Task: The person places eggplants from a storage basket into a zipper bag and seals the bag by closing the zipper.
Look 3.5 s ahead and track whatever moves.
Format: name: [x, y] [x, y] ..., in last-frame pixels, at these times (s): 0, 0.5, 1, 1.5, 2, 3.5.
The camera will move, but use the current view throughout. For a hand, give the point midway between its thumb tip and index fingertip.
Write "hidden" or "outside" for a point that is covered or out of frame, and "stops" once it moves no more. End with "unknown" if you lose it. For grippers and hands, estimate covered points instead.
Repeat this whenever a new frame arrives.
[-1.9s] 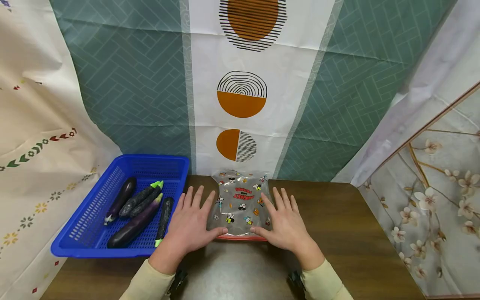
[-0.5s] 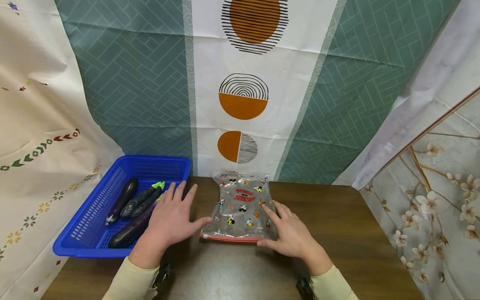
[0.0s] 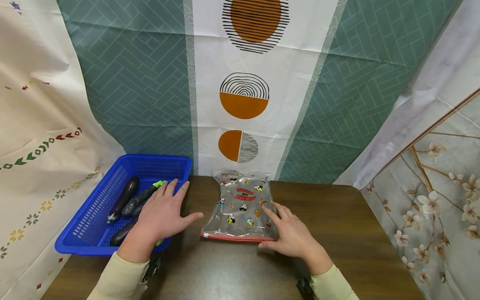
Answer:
dark purple eggplant with pale stem: [125, 198] [125, 198] [125, 198] hidden hidden [131, 186]
left hand: [192, 198] [182, 197] [175, 197] [165, 191] [157, 187] [140, 189]

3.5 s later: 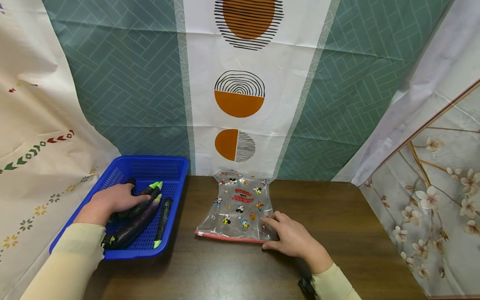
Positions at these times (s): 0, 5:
right hand: [260, 234] [264, 244]

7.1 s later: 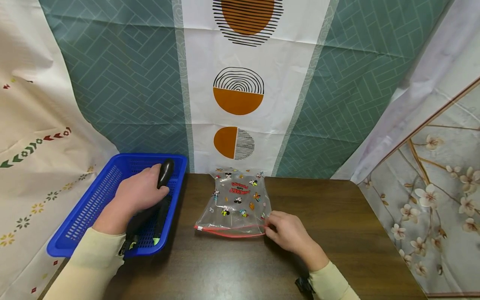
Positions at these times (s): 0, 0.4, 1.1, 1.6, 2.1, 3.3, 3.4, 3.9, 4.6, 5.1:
dark purple eggplant with pale stem: [161, 182] [172, 186] [199, 199] [210, 209] [221, 218] [235, 236] [234, 237] [236, 239] [234, 241] [232, 241]
left hand: [160, 181] [171, 180] [196, 194] [208, 204] [218, 213] [232, 232] [233, 233] [233, 236] [230, 239] [226, 244]

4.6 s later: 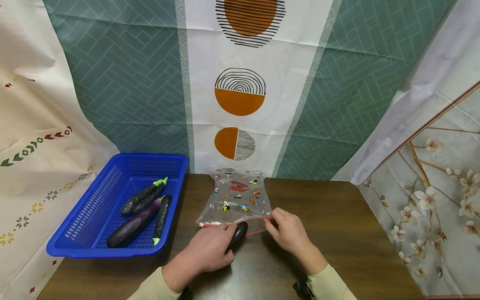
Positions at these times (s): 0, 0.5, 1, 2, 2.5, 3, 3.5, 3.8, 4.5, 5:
dark purple eggplant with pale stem: [234, 242] [232, 241] [230, 240] [223, 234] [224, 235] [227, 236] [228, 235] [228, 232] [229, 227] [231, 223]
left hand: [230, 239] [226, 245] [225, 242] [221, 243] [221, 247] [219, 250] [224, 250] [224, 253] [223, 251] [224, 249]

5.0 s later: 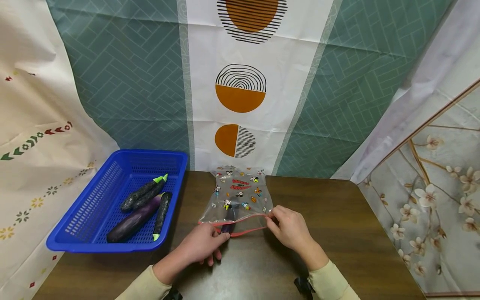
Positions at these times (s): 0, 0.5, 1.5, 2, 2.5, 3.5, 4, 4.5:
dark purple eggplant with pale stem: [231, 219] [233, 215] [236, 213] [238, 212] [237, 211] stops
left hand: [224, 245] [219, 245] [225, 242] [227, 241] [228, 238] [216, 210] [198, 187] [177, 171]

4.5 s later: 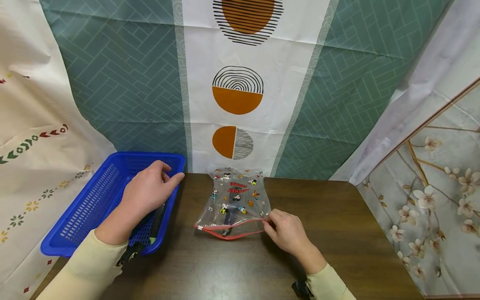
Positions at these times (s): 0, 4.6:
left hand: [174, 174] [131, 193]

